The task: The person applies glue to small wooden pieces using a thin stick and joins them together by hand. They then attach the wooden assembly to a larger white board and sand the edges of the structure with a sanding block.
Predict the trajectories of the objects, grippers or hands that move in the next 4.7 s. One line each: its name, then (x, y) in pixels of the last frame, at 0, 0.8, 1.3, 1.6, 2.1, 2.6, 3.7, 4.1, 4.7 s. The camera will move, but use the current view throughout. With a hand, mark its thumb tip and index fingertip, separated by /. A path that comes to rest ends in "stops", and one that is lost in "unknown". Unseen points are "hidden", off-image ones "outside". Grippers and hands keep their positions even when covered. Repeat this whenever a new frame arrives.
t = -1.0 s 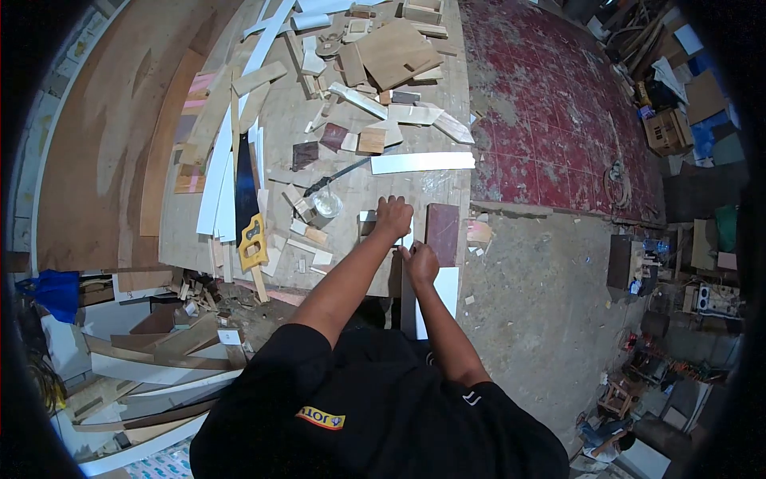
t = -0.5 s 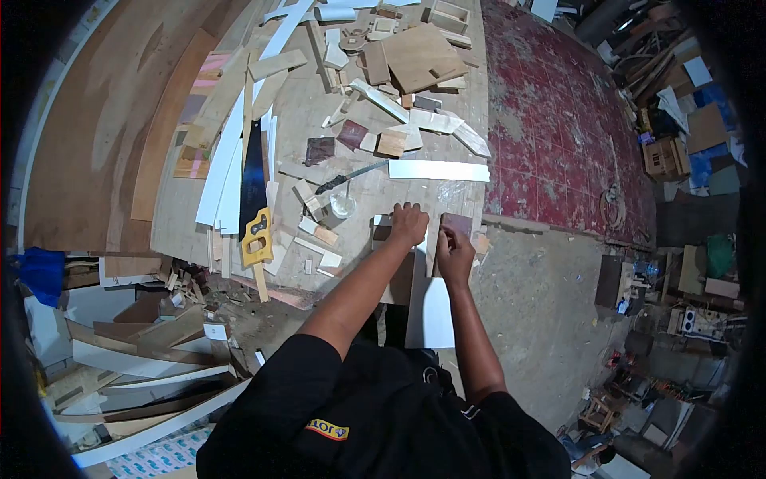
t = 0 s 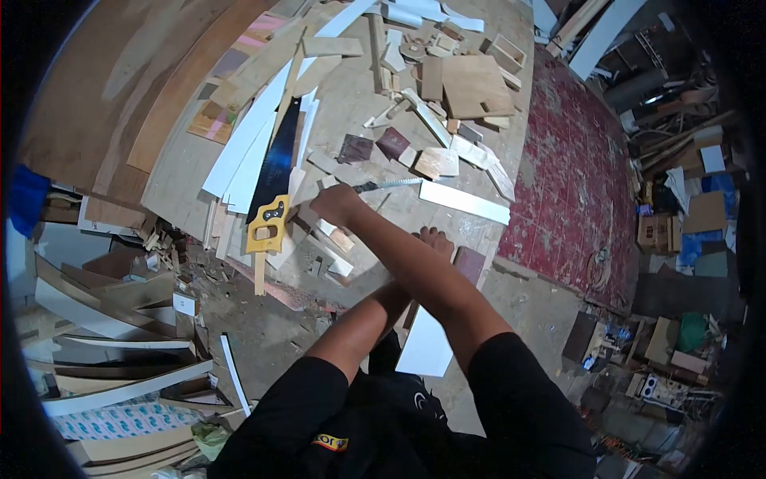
white L-shaped board: (426, 344) (426, 344) (426, 344) (422, 335) (411, 327) (424, 331) (411, 316) (424, 282) (422, 332)
small wooden assembly with white strips: hidden hidden (402, 246) (408, 249) (424, 258) (431, 262) (390, 294) (391, 293) (427, 267)
long maroon sanding block: (467, 267) (467, 267) (467, 267) (467, 267) (467, 267) (467, 267) (469, 271) (485, 233) (485, 235)
flat white rectangular strip: (464, 202) (464, 202) (464, 202) (464, 202) (464, 202) (464, 202) (464, 202) (478, 185) (482, 188)
small dark pen-like tool: hidden hidden (497, 260) (475, 318) (473, 331) (476, 340) (455, 319) (467, 281) (458, 334)
left hand: (445, 261)/(442, 248) (441, 253)/(440, 245) (435, 258)/(437, 245) (440, 268)/(442, 252) (440, 270)/(444, 245) (421, 288)/(434, 237) (380, 315)/(392, 260) (379, 315)/(390, 260) (409, 281)/(437, 247)
right hand: (325, 211)/(325, 210) (306, 209)/(308, 206) (490, 259)/(488, 252) (468, 315)/(473, 313) (457, 332)/(466, 331) (465, 339)/(467, 339) (446, 320)/(450, 311) (455, 284)/(460, 271) (450, 337)/(466, 326)

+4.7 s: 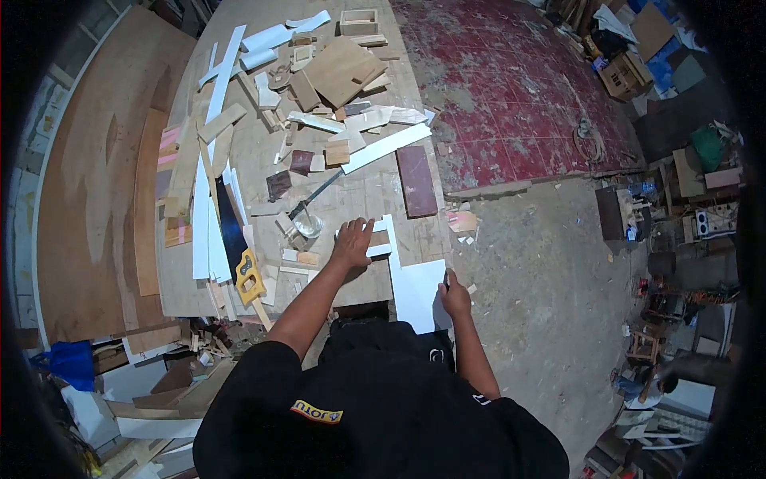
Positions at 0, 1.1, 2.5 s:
small dark pen-like tool: (446, 279) (444, 282) (408, 250)
left hand: (368, 258)/(372, 218) (380, 251)/(383, 214) (392, 249)/(396, 213)
right hand: (440, 285)/(450, 268) (439, 289)/(448, 273) (397, 258)/(411, 246)

